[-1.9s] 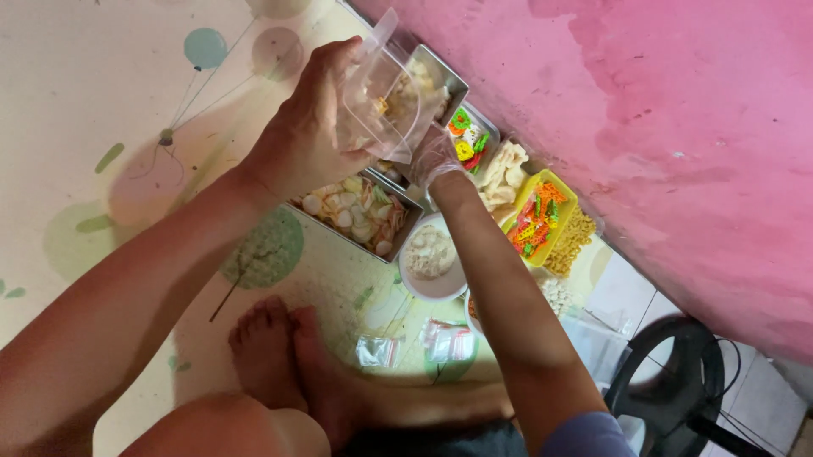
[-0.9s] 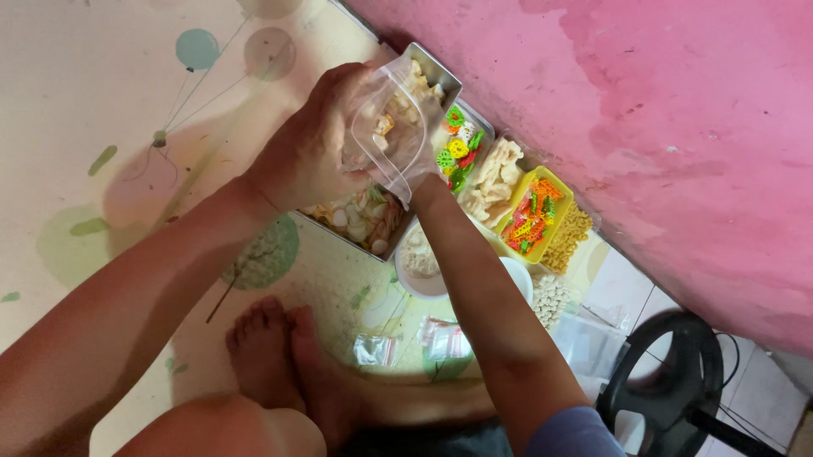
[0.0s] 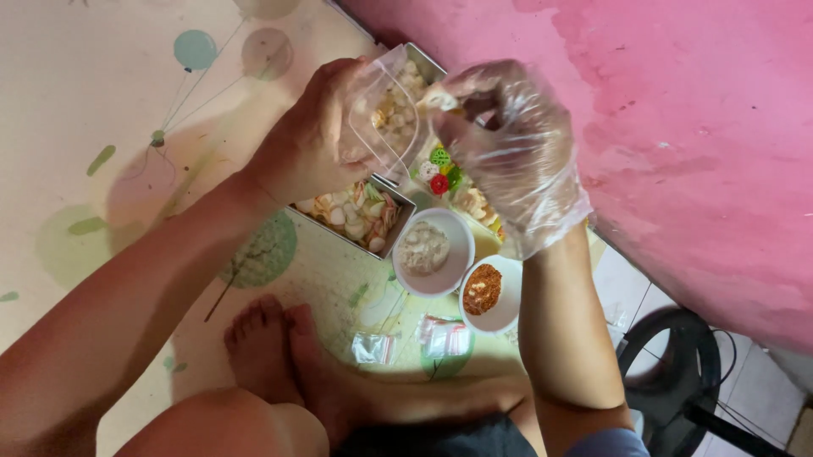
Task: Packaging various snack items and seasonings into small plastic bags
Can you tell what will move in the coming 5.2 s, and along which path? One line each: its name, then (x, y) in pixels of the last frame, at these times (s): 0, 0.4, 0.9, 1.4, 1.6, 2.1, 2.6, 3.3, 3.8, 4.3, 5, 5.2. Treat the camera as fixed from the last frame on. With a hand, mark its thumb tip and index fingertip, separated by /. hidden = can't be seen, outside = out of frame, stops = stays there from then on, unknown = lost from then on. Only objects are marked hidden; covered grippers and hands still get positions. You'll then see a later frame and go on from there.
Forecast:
clear zip bag with snacks: (381, 114) (403, 131) (472, 316) (430, 344) (409, 346) (405, 340) (413, 313) (450, 272) (519, 300) (505, 316) (422, 331) (406, 325)
small white and orange crackers: (438, 99) (407, 138) (470, 304) (427, 354) (405, 348) hidden hidden hidden hidden hidden hidden hidden
left hand: (390, 162)/(364, 64) (408, 186)/(394, 87) (464, 352)/(490, 258) (428, 392)/(441, 299) (394, 387)/(418, 300) (388, 370)/(400, 301) (412, 337)/(408, 257) (479, 315)/(442, 231) (574, 335)/(511, 237) (606, 342)/(518, 284) (440, 370)/(395, 373) (407, 347)/(366, 355)
right hand: (429, 113)/(454, 87) (508, 127)/(520, 119) (483, 304)/(483, 295) (464, 353)/(464, 346) (462, 365)/(460, 357) (429, 359)/(437, 350) (471, 345)/(467, 348) (442, 354)/(479, 326) (487, 348)/(477, 324) (476, 334)/(469, 319) (415, 327)/(413, 317) (403, 324)/(402, 315)

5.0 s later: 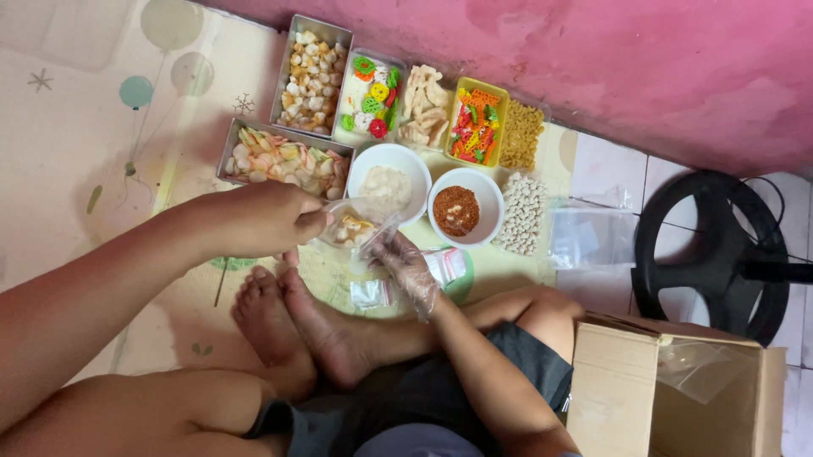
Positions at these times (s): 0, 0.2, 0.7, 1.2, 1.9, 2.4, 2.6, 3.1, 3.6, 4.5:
clear zip bag with snacks: (356, 228) (345, 231) (332, 227) (343, 222) (346, 214) (356, 209) (350, 213) (349, 226) (336, 235) (342, 238)
pale cracker strips: hidden hidden hidden (413, 115) (413, 115) (376, 187) (361, 201) (342, 218) (324, 233) (325, 235)
left hand: (329, 218)/(305, 241) (314, 222)/(285, 240) (310, 222)/(283, 232) (324, 210)/(304, 217) (328, 201)/(307, 211) (333, 198)/(314, 206) (333, 199)/(318, 207) (328, 209)/(311, 217) (313, 225)/(292, 231) (317, 228)/(295, 235)
right hand: (375, 246)/(373, 240) (364, 247)/(364, 242) (416, 183)/(415, 179) (397, 128)/(406, 132) (420, 114)/(420, 115) (389, 196)/(400, 182) (381, 205)/(382, 196) (434, 163)/(433, 165) (470, 142)/(474, 143) (470, 137)/(470, 132)

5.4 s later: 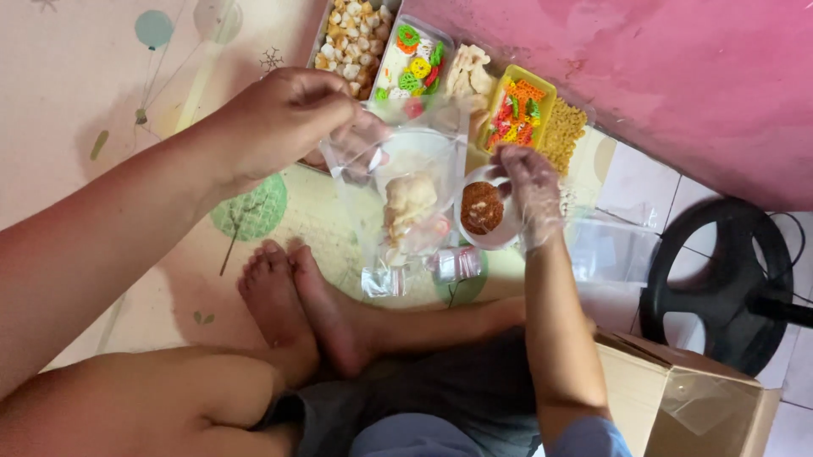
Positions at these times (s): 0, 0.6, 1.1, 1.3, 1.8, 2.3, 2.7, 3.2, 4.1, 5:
clear zip bag with snacks: (400, 190) (386, 208) (349, 225) (346, 222) (366, 213) (376, 211) (379, 208) (381, 205) (381, 202) (379, 198)
pale cracker strips: (410, 197) (388, 212) (336, 223) (334, 221) (350, 209) (354, 206) (357, 203) (360, 199) (359, 197) (360, 193)
red and white flower crackers: (409, 105) (409, 105) (409, 105) (409, 105) (408, 94) (406, 82) (408, 77) (408, 83) hidden hidden
left hand: (352, 114)/(339, 134) (363, 151)/(357, 171) (341, 202)/(317, 207) (340, 201)/(317, 202) (352, 195)/(325, 195) (354, 199)/(332, 196) (347, 188)/(349, 204) (349, 186)/(348, 200) (366, 189)/(337, 189) (349, 181)/(347, 195)
right hand: (504, 150)/(496, 156) (436, 214)/(435, 210) (419, 97)/(420, 88) (434, 98)/(428, 83) (410, 105)/(416, 87) (403, 91)/(413, 88) (414, 88)/(420, 54) (416, 100)/(419, 79) (390, 87)/(404, 85) (420, 73)/(413, 71)

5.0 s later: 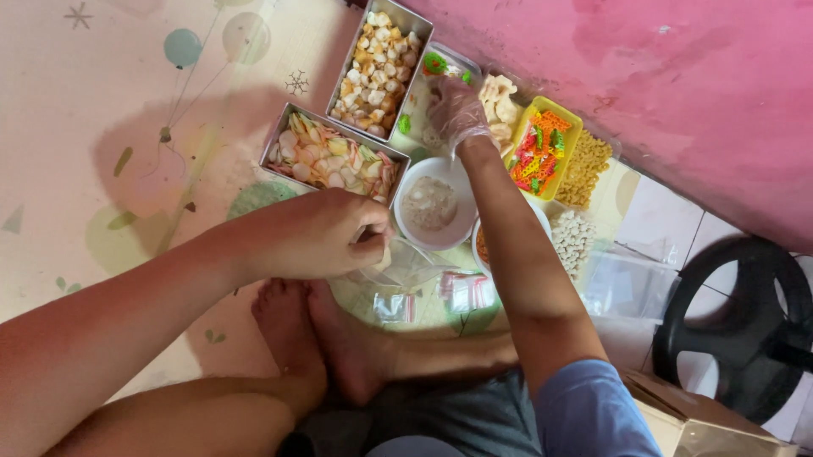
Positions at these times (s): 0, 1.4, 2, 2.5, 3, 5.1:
clear zip bag with snacks: (401, 264) (465, 310) (479, 318) (588, 314) (563, 327) (482, 219)
pale cracker strips: (382, 258) hidden hidden hidden hidden (461, 204)
red and white flower crackers: hidden (562, 349) (515, 332) (613, 364) (577, 384) (491, 213)
left hand: (372, 246)/(369, 259) (517, 278)/(477, 278) (527, 278)/(487, 279) (631, 257)/(547, 257) (642, 324)/(601, 265) (444, 211)/(421, 222)
right hand: (442, 103)/(435, 100) (564, 335)/(559, 312) (567, 343)/(561, 325) (649, 328)/(652, 338) (628, 332)/(632, 334) (539, 157)/(540, 154)

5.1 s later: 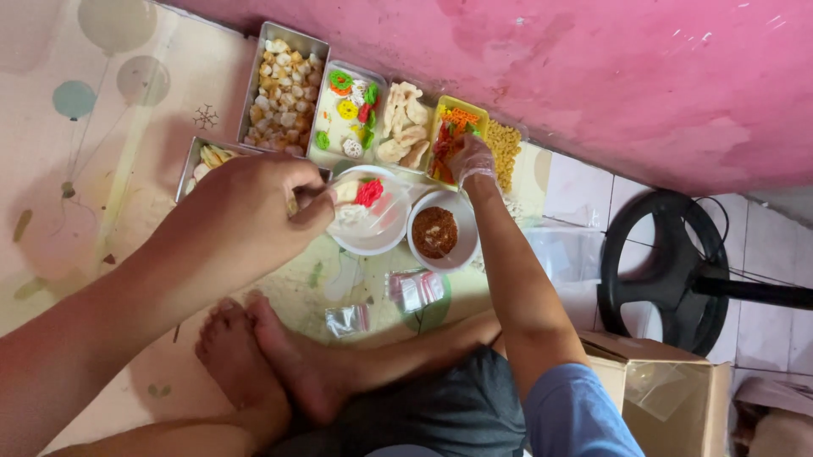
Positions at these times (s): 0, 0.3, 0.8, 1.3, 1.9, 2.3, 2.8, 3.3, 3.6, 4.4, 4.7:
clear zip bag with snacks: (368, 203) (383, 173) (393, 159) (402, 161) (406, 175) (383, 215) (390, 205) (390, 190) (388, 178) (392, 182) (392, 183)
pale cracker strips: (346, 192) (360, 164) (368, 157) (374, 158) hidden hidden hidden hidden hidden hidden hidden
red and white flower crackers: (368, 193) (382, 169) (386, 160) (392, 164) (394, 181) (395, 206) (389, 209) (379, 198) (375, 186) stops
orange spiral snacks: hidden hidden (462, 161) (477, 157) (480, 161) (426, 186) (465, 157) (457, 136) (455, 132) hidden hidden
left hand: (329, 201)/(313, 216) (344, 170)/(337, 175) (354, 160)/(352, 168) (362, 158)/(361, 160) (393, 172)/(374, 177) (389, 188)/(376, 193) (384, 186)/(372, 190) (360, 187)/(353, 191) (354, 171)/(347, 181) (359, 176)/(345, 192) (359, 179)/(346, 193)
right hand: (456, 151)/(458, 148) (455, 155)/(450, 147) (461, 148)/(467, 141) (480, 151)/(484, 143) (482, 150)/(501, 128) (418, 176)/(429, 164) (467, 150)/(486, 133) (468, 149)/(475, 142) (470, 137)/(475, 132) (440, 157)/(444, 151) (437, 162)/(444, 151)

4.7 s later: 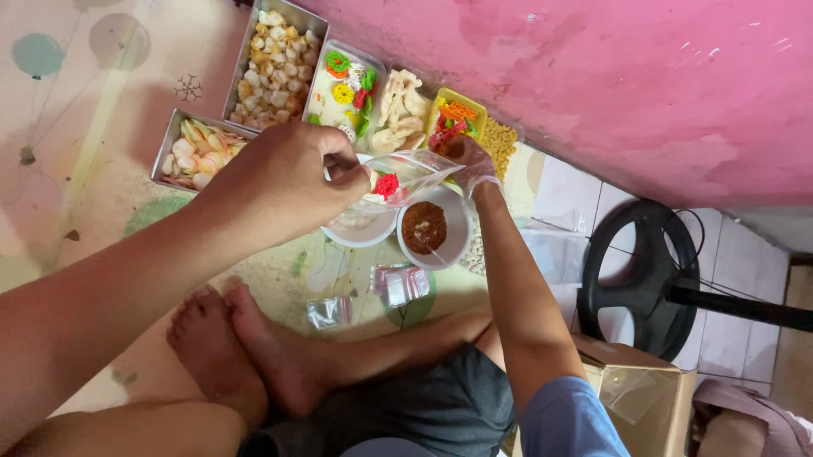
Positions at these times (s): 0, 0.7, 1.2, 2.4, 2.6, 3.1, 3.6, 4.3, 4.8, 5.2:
clear zip bag with snacks: (401, 179) (401, 180) (403, 183) (410, 193) (395, 214) (393, 222) (380, 243) (289, 311) (314, 262) (321, 258)
red and white flower crackers: (385, 187) (386, 186) (388, 189) (402, 199) (400, 207) hidden hidden hidden (334, 275) (340, 269)
red and yellow spiral snacks: hidden hidden (441, 147) (482, 170) (444, 187) (405, 223) (386, 234) (292, 312) (322, 252) (326, 246)
left hand: (368, 172)/(352, 185) (367, 172)/(356, 181) (366, 176)/(356, 183) (399, 188)/(381, 196) (402, 190)/(383, 195) (395, 208)/(373, 209) (376, 217)/(363, 218) (254, 290)/(255, 302) (259, 232)/(267, 250) (269, 223)/(267, 239)
right hand: (435, 157)/(442, 145) (422, 161)/(439, 145) (424, 151)/(437, 134) (472, 179)/(510, 132) (434, 200)/(459, 172) (422, 231)/(423, 212) (530, 256)/(533, 250) (378, 286)/(377, 278) (371, 322)/(363, 291) (390, 321)/(377, 304)

